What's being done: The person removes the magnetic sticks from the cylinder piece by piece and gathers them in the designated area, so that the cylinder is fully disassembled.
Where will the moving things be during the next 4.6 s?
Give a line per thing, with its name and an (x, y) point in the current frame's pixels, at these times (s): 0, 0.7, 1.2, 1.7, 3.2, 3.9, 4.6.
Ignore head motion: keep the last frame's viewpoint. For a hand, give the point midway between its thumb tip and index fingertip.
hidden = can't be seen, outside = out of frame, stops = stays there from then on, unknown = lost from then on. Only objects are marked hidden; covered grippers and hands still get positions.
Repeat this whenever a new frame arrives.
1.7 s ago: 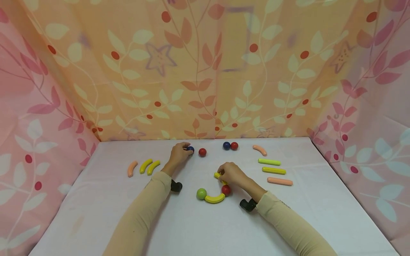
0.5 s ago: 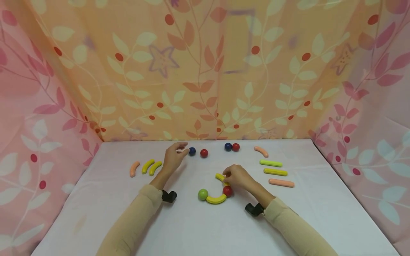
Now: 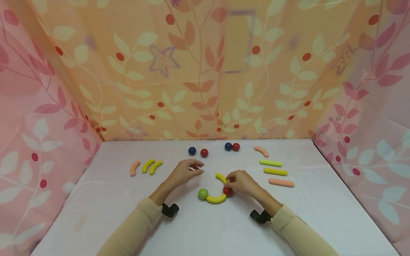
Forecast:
yellow curved magnetic stick: (222, 178) (220, 177) (219, 176) (220, 176) (213, 170) (193, 164) (169, 163)
left hand: (202, 170) (209, 198) (210, 184) (219, 176) (212, 174) (193, 167) (168, 166)

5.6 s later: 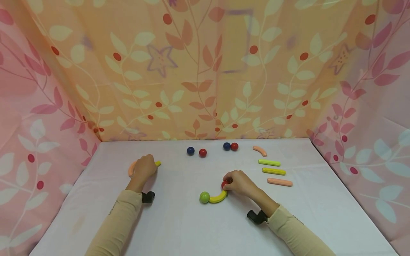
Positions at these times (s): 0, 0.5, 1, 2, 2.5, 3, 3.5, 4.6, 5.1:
red magnetic ball: (226, 185) (225, 185) (226, 185) (225, 185) (225, 185) (225, 184) (230, 168) (215, 148) (214, 148)
left hand: (149, 169) (151, 169) (169, 162) (215, 197) (216, 201) (216, 202) (216, 203) (213, 199) (210, 199)
right hand: (222, 187) (223, 187) (222, 187) (222, 187) (222, 187) (222, 186) (228, 168) (213, 149) (210, 147)

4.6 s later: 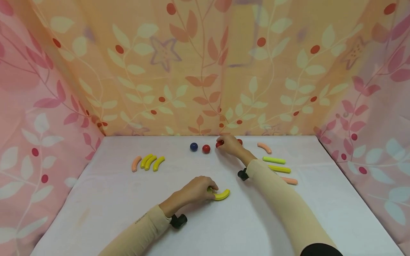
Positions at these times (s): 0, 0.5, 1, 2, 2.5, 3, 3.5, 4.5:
green magnetic ball: (210, 191) (209, 192) (209, 192) (208, 193) (207, 193) (207, 193) (203, 189) (184, 149)
left hand: (216, 197) (213, 197) (212, 196) (212, 196) (210, 195) (210, 195) (206, 192) (184, 149)
right hand: (217, 145) (214, 144) (213, 145) (221, 158) (217, 188) (217, 200) (218, 201) (214, 199)

